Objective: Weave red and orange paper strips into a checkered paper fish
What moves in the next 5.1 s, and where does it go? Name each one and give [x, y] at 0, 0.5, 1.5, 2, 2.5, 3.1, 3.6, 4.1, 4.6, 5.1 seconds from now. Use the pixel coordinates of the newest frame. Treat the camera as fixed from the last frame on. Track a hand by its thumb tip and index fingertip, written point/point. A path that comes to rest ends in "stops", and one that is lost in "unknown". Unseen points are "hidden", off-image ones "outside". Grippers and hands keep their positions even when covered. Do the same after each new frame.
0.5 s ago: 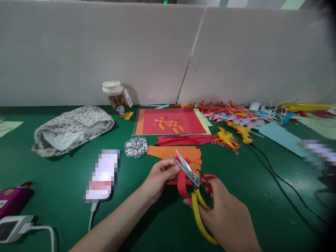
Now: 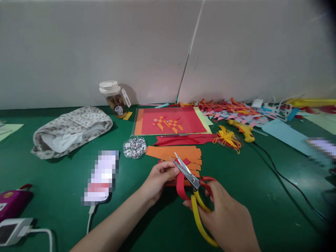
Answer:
scissors with yellow and red handles: [196, 188] [195, 188] [196, 188] [226, 188] [233, 184] [242, 178] [240, 180] [241, 177] [231, 184] [218, 185]
folded red paper strip: [181, 182] [181, 182] [181, 181] [185, 187] [188, 202] [193, 187] [188, 177] [191, 178] [184, 174] [184, 183]
left hand: [181, 169]/[180, 169] [182, 169]/[179, 170] [181, 169]/[180, 169] [184, 170]/[180, 174] [194, 186]/[186, 181] [194, 190]/[182, 180] [185, 179]/[179, 173] [183, 180]/[179, 170] [171, 162]/[166, 157] [173, 164]/[169, 157]
right hand: [195, 197]/[204, 192] [195, 196]/[203, 191] [195, 194]/[203, 191] [206, 192]/[215, 198] unknown

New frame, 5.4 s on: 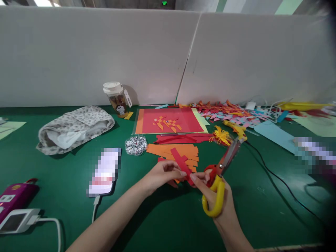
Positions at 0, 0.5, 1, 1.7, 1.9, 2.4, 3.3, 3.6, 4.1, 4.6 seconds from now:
scissors with yellow and red handles: [219, 173] [217, 171] [211, 179] [203, 185] stops
folded red paper strip: [183, 167] [182, 164] [175, 155] [172, 154] stops
left hand: [186, 173]/[184, 173] [188, 174]/[182, 173] [184, 164]/[178, 166] [183, 164]/[179, 162] [183, 164]/[179, 162] [185, 166]/[181, 163] [184, 166]/[181, 162] [185, 167]/[181, 164] stops
right hand: [191, 176]/[206, 181] [188, 175]/[202, 179] [199, 183]/[209, 179] [197, 190]/[208, 187] [197, 191]/[206, 185] [195, 190]/[204, 184] [192, 191]/[204, 184] [193, 191]/[205, 185] [192, 192]/[204, 187] [193, 192]/[203, 187]

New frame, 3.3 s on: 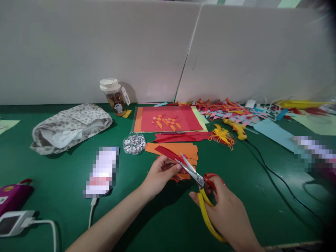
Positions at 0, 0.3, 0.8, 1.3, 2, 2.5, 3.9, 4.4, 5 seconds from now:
scissors with yellow and red handles: [201, 185] [201, 185] [201, 186] [202, 186] [202, 186] [203, 186] [288, 205] [220, 167] [226, 169]
folded red paper strip: [171, 155] [171, 156] [171, 155] [171, 155] [172, 154] [172, 154] [180, 157] [190, 179] [192, 178]
left hand: [184, 166]/[180, 162] [185, 166]/[180, 163] [185, 167]/[182, 164] [185, 167]/[182, 164] [185, 167]/[182, 165] [185, 167]/[182, 165] [187, 169]/[178, 167] [193, 195]/[181, 184] [189, 200]/[181, 186]
right hand: [192, 191]/[204, 184] [192, 191]/[204, 184] [192, 191]/[204, 186] [193, 192]/[203, 187] [195, 191]/[204, 187] [194, 193]/[206, 191] [229, 188]/[236, 194] [190, 172]/[205, 174] [192, 171]/[207, 174]

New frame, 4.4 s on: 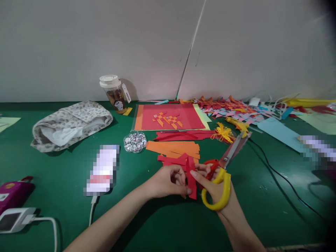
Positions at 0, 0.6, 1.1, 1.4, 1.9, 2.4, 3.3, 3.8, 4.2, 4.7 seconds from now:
scissors with yellow and red handles: [223, 167] [230, 168] [229, 168] [229, 169] [230, 169] [244, 174] [234, 172] [233, 173] [231, 173] [229, 171]
folded red paper strip: [192, 178] [194, 177] [193, 177] [193, 178] [193, 177] [191, 176] [185, 166] [184, 165] [183, 164] [179, 161]
left hand: [195, 195]/[183, 183] [191, 199]/[183, 185] [191, 195]/[181, 183] [191, 195]/[181, 183] [190, 197]/[180, 183] [184, 180]/[178, 172] [178, 161]/[176, 161] [176, 159]/[174, 159] [175, 155]/[170, 156] [168, 148]/[165, 150]
right hand: [192, 171]/[207, 174] [194, 170]/[209, 173] [193, 170]/[209, 176] [193, 170]/[209, 175] [193, 172]/[209, 174] [202, 171]/[218, 173] [194, 175]/[210, 175] [194, 176]/[209, 175] [192, 178]/[207, 176] [194, 175]/[206, 173]

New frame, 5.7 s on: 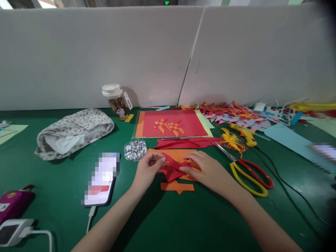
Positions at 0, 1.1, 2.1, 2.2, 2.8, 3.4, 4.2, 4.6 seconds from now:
folded red paper strip: [173, 169] [178, 175] hidden hidden [177, 189] [173, 187] stops
folded red paper strip: [181, 165] [198, 148] stops
folded orange paper strip: [177, 187] [186, 178] [182, 171] [183, 168] [175, 166] [161, 168] [170, 158] [169, 149]
folded orange paper strip: hidden hidden hidden hidden hidden hidden [185, 150] [181, 165]
left hand: [167, 158]/[164, 159] [175, 173]/[176, 162] [172, 171]/[174, 170] [172, 169]/[174, 167] [182, 175]/[180, 172] [160, 150]/[160, 154] [174, 163]/[170, 154] [172, 162]/[167, 156]
right hand: [183, 166]/[184, 161] [187, 179]/[192, 176] [187, 171]/[187, 169] [192, 161]/[193, 159] [177, 175]/[179, 176] [182, 178]/[187, 175] [189, 163]/[194, 171] [182, 177]/[188, 181]

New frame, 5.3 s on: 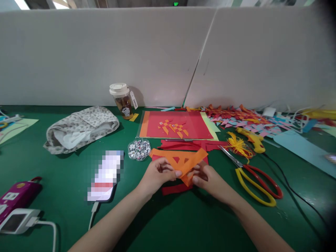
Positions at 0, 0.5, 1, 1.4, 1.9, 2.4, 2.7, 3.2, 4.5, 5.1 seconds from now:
folded red paper strip: [176, 189] [176, 189] [176, 189] [176, 189] [176, 189] [176, 189] [176, 189] [178, 184] [185, 176] [211, 159]
folded orange paper strip: [176, 165] [178, 169] [187, 170] [183, 177] [169, 162] [154, 151] [151, 150] [160, 154] [167, 166] [183, 177]
folded orange paper strip: [195, 160] [197, 163] [206, 160] [203, 168] [196, 168] [205, 152] [201, 148] stops
left hand: [183, 174]/[179, 167] [181, 168]/[177, 173] [181, 175]/[177, 162] [185, 171]/[185, 170] [170, 156]/[172, 157] [144, 144]/[145, 144] [150, 147]/[148, 144] [159, 151]/[159, 147] [166, 162]/[167, 157] [170, 173]/[177, 168]
right hand: [188, 179]/[185, 169] [186, 173]/[185, 167] [190, 166]/[194, 160] [185, 171]/[188, 169] [188, 166]/[187, 169] [204, 153]/[209, 151] [186, 178]/[187, 170] [176, 195]/[178, 179] [183, 175]/[185, 173] [207, 151]/[209, 152]

